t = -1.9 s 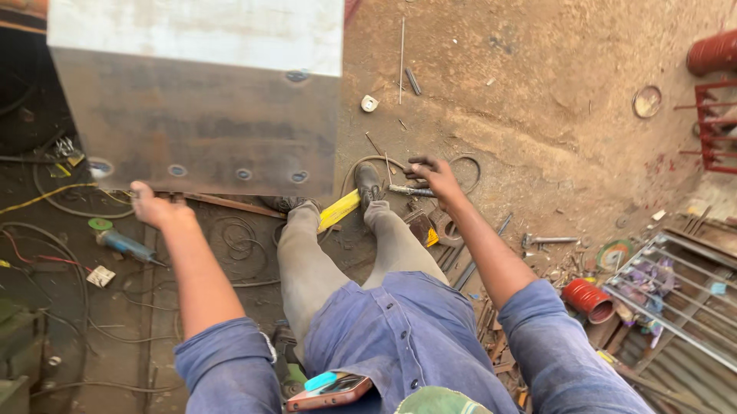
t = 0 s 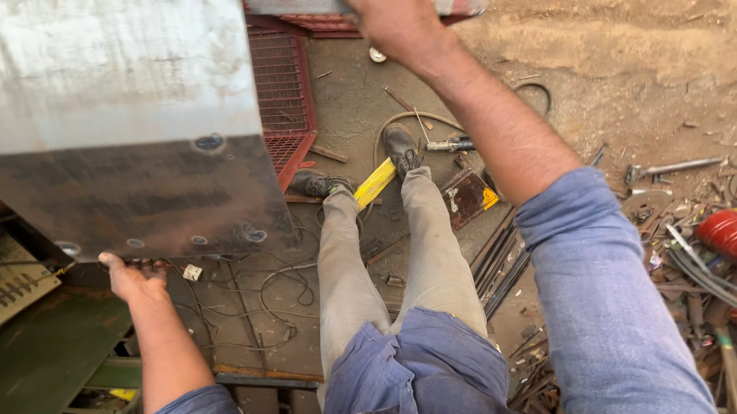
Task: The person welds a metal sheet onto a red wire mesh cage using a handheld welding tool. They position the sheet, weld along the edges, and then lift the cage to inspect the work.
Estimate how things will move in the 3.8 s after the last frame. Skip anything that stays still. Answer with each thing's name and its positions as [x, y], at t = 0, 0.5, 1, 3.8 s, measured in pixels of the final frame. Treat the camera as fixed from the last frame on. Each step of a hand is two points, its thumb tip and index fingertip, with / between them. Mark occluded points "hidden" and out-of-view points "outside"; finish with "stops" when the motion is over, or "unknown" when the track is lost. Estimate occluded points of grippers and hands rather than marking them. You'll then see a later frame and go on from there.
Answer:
red wire mesh cage with sheet metal roof: [144, 132] [158, 138] [139, 131] [147, 134]
red mesh cage door with steel edge: hidden hidden [355, 8] [374, 48]
welding electrode holder with rod: [451, 145] [451, 145] [451, 145] [516, 171]
left hand: [95, 250]/[120, 246] [97, 249]/[121, 248] [98, 243]/[120, 238] [362, 50]/[381, 8]

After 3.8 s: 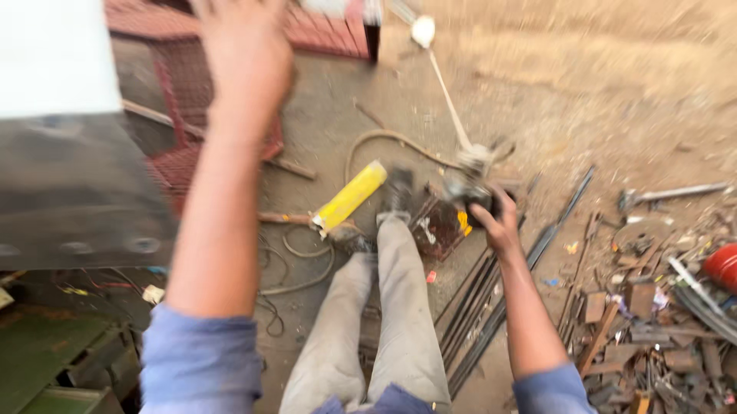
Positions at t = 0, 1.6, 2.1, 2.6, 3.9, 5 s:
red mesh cage door with steel edge: [282, 28] [329, 37] [295, 20] [272, 22] [258, 13] [252, 12]
welding electrode holder with rod: [476, 184] [493, 141] [482, 143] [445, 175] [436, 173] [439, 171]
left hand: [270, 30]/outside [285, 68]/[288, 54] [265, 50]/outside [258, 60]/outside [264, 53]/outside [261, 67]/outside
right hand: [469, 210]/[475, 187] [467, 175]/[484, 182] [464, 183]/[478, 183] [431, 215]/[471, 201] [407, 214]/[454, 210] [408, 212]/[455, 201]

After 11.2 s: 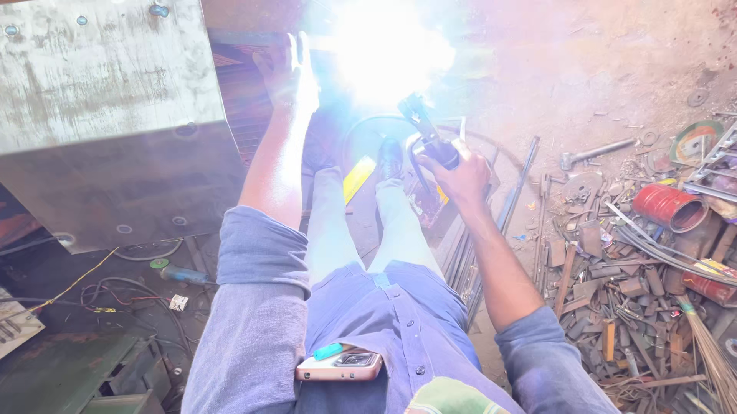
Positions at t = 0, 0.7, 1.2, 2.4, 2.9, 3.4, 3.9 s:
welding electrode holder with rod: [431, 138] [423, 127] [420, 119] [425, 114] [598, 36] outside outside
left hand: [304, 81]/[298, 32] [303, 85]/[295, 31] [308, 90]/[296, 30] [310, 94]/[295, 28] [307, 84]/[295, 29] [308, 29]/[281, 39] [294, 31]/[256, 49]
right hand: [420, 159]/[447, 155] [416, 151]/[446, 142] [410, 143]/[444, 134] [418, 139]/[445, 125] [570, 62]/[569, 50] outside outside

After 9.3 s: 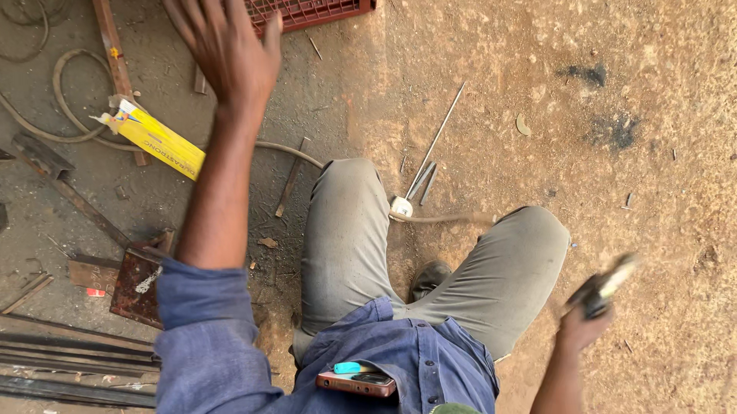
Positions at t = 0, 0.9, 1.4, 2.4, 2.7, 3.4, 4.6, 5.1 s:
red wire mesh cage with sheet metal roof: [311, 9] [311, 9] [311, 9] [311, 9] [311, 9] [311, 9] outside [226, 16]
welding electrode holder with rod: [601, 287] [509, 346] [441, 389] hidden hidden hidden hidden hidden
right hand: [587, 289]/[594, 295] [595, 267]/[608, 255] [555, 327]/[582, 306] outside outside outside unknown

